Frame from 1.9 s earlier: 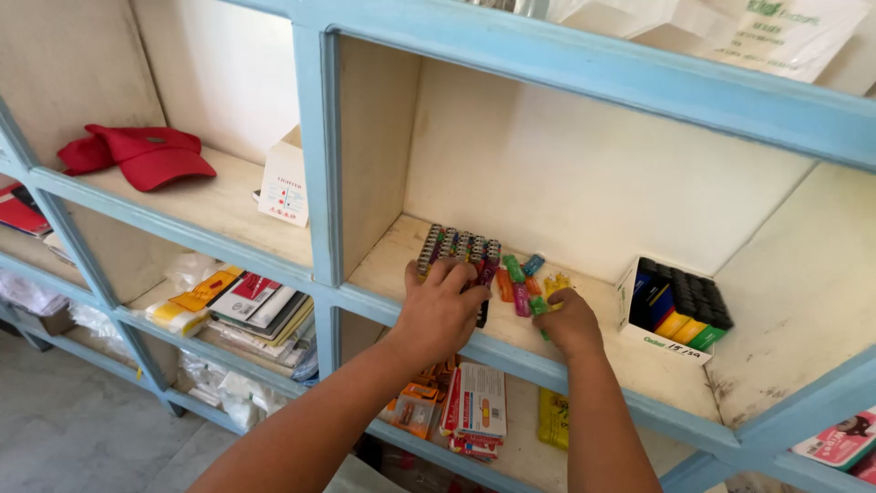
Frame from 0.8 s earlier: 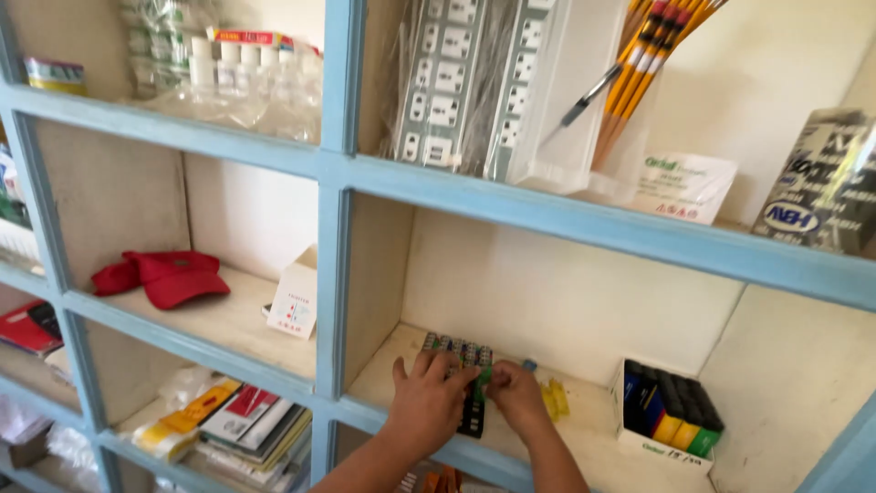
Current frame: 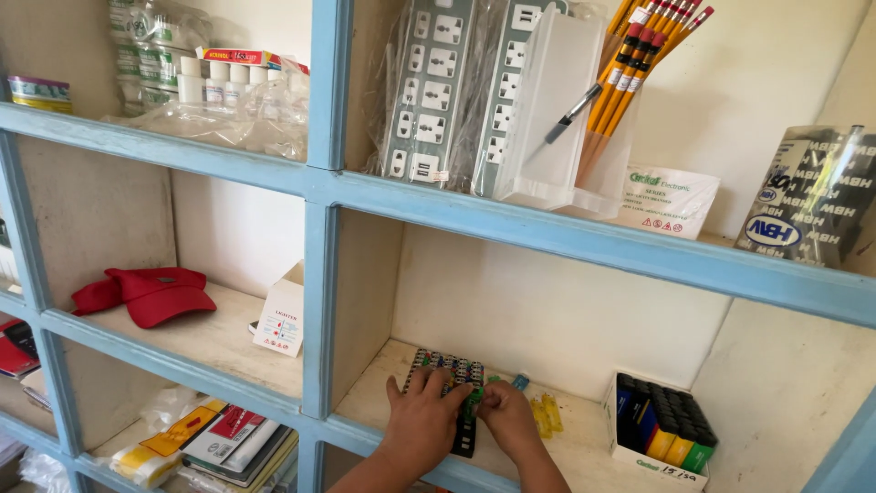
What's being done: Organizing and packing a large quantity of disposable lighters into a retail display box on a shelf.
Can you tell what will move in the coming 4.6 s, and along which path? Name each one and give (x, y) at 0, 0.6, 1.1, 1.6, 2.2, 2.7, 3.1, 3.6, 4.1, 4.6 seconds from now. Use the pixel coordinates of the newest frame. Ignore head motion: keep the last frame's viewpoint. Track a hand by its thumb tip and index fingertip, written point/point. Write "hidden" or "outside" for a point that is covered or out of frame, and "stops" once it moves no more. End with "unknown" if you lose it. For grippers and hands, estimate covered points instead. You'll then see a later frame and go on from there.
blue lighter: (520, 382) (520, 382) (520, 382) (520, 382) (520, 382) (514, 375) (520, 358) (496, 373) (468, 394) (461, 397)
left hand: (452, 416)/(468, 388) (449, 417)/(466, 389) (448, 417)/(466, 386) (438, 416)/(447, 385) (419, 399)/(417, 375) (419, 398)/(415, 376) (420, 403)/(415, 379) (422, 411)/(420, 381) (423, 417)/(430, 386) (433, 422)/(445, 386)
right hand: (477, 407)/(480, 402) (474, 410)/(479, 410) (472, 408)/(480, 408) (472, 406)/(478, 408) (519, 383)/(526, 386) (501, 384)/(523, 365) (526, 364)/(525, 354) (498, 387)/(487, 366) (461, 411)/(464, 401) (458, 414)/(461, 406)

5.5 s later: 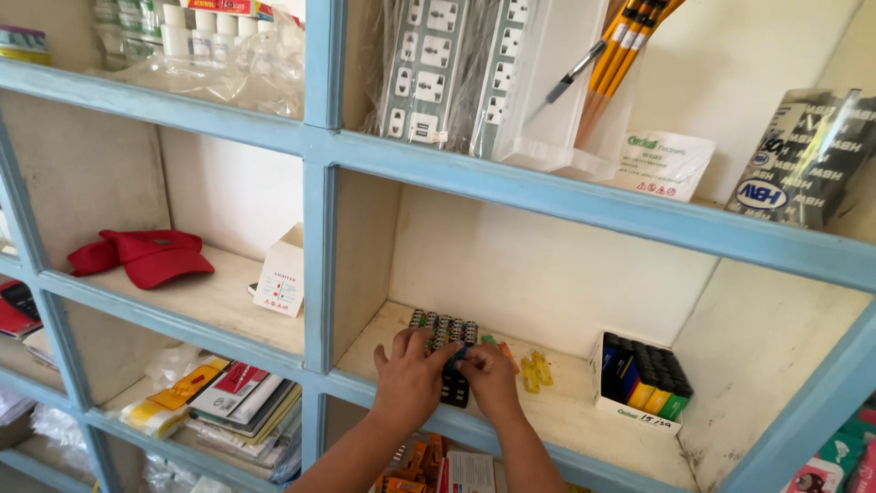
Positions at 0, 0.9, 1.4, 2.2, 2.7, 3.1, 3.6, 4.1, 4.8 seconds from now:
green lighter: (489, 341) (489, 341) (489, 341) (489, 341) (489, 341) (489, 341) (489, 341) (487, 345) (495, 363)
left hand: (434, 373)/(454, 345) (430, 380)/(453, 352) (428, 382)/(452, 350) (432, 376)/(452, 347) (432, 379)/(450, 349) (426, 380)/(433, 339) (433, 387)/(424, 338) stops
right hand: (458, 365)/(465, 364) (459, 367)/(462, 364) (461, 366)/(463, 361) (459, 369)/(465, 366) (459, 370)/(465, 368) (458, 368)/(464, 366) (523, 355)/(525, 356) (486, 354)/(502, 353) (508, 376)/(511, 368)

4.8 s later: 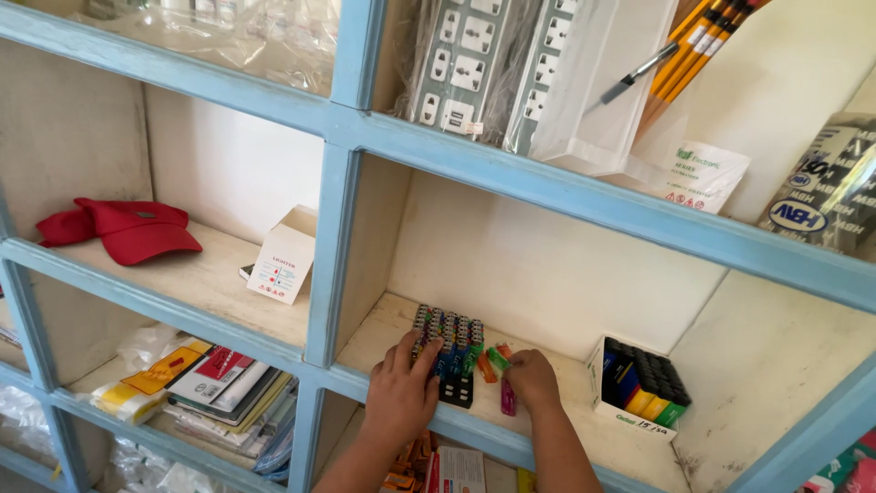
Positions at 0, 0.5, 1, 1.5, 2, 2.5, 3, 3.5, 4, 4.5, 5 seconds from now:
green lighter: (498, 359) (515, 345) (493, 355) (486, 358) (482, 362) (485, 357) (484, 357) (484, 364) (471, 357) stops
left hand: (435, 382)/(436, 337) (433, 387)/(440, 340) (459, 366)/(467, 341) (469, 358)/(480, 338) (469, 354)/(472, 344) (475, 352)/(475, 339) (472, 359)/(479, 340) (470, 363)/(479, 346) (451, 346)/(461, 321) (406, 342)/(406, 324) (403, 346)/(405, 332)
right hand: (508, 372)/(510, 363) (510, 353)/(509, 348) (486, 360)/(489, 360) (479, 366)/(490, 363) (476, 370)/(486, 367) (479, 367)/(486, 366) (476, 373)/(484, 369) (480, 374)/(486, 371) (512, 354)/(515, 360) (543, 345)/(549, 350) (538, 374)/(549, 372)

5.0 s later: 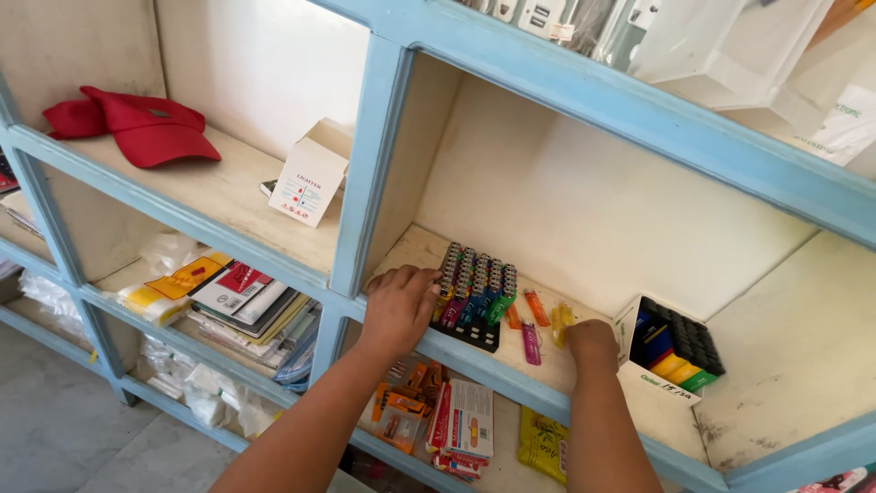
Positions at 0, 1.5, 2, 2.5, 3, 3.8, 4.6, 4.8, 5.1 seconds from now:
yellow lighter: (567, 318) (512, 301) (504, 312) (508, 323) (509, 319) (502, 305) (493, 313) stops
left hand: (435, 289)/(437, 275) (492, 308)/(500, 287) (496, 313)/(514, 290) (489, 318)/(504, 312) (495, 319)/(514, 295) (488, 319)/(501, 299) (476, 323)/(492, 303) stops
right hand: (565, 327)/(577, 326) (520, 320)/(517, 310) (516, 326)/(510, 314) (520, 329)/(511, 315) (506, 335)/(514, 324) (498, 320)/(503, 312) (490, 322)/(492, 318) stops

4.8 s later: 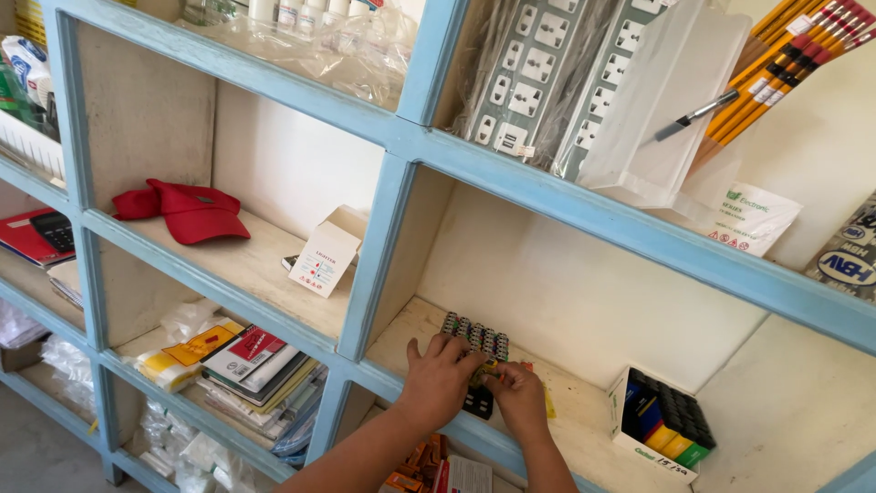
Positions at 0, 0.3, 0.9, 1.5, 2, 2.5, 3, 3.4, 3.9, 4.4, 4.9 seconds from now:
yellow lighter: (549, 404) (549, 404) (549, 404) (549, 404) (549, 404) (547, 387) (575, 375) (553, 374) (544, 375) (520, 373) (518, 370)
left hand: (465, 377)/(480, 357) (463, 380)/(480, 360) (462, 380)/(478, 359) (462, 384)/(475, 358) (459, 373)/(461, 345) (457, 374)/(460, 344) (456, 376)/(462, 345) (454, 375)/(460, 344) (453, 378)/(459, 346) (455, 379)/(460, 348) (453, 388)/(468, 354)
right hand: (484, 380)/(487, 376) (482, 382)/(485, 377) (482, 384)/(487, 382) (520, 363)/(514, 363) (555, 388)/(559, 388) (542, 399)/(554, 401) (581, 380)/(567, 376) (548, 383)/(545, 378) (534, 386)/(533, 378) (511, 379)/(511, 375) (505, 377)/(517, 386)

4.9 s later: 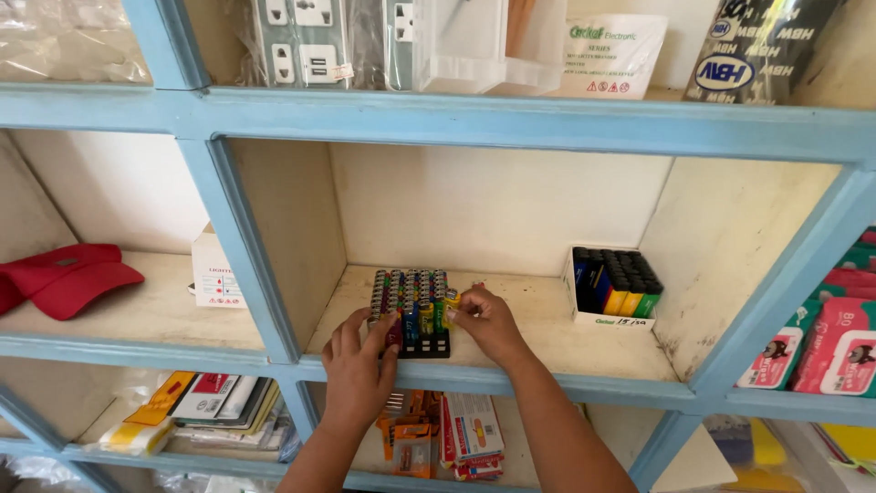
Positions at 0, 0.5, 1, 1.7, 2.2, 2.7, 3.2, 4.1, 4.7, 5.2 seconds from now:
yellow lighter: (450, 307) (440, 315) (438, 317) (434, 325) (433, 326) (434, 324) (434, 323) (433, 324) (424, 328) (424, 328)
left hand: (393, 351)/(393, 314) (409, 339)/(417, 304) (417, 342)/(426, 304) (417, 347)/(429, 306) (414, 346)/(428, 306) (414, 344)/(425, 311) (411, 344)/(424, 311) (409, 347)/(426, 309) (405, 359)/(414, 323) (401, 363)/(391, 326)
right hand: (448, 315)/(463, 318) (441, 320)/(456, 325) (441, 321)/(449, 324) (438, 328)/(440, 327) (441, 327)/(445, 325) (440, 326)/(443, 324) (441, 327)/(447, 326) (441, 330)/(448, 328) (493, 297)/(493, 298) (471, 337)/(484, 327)

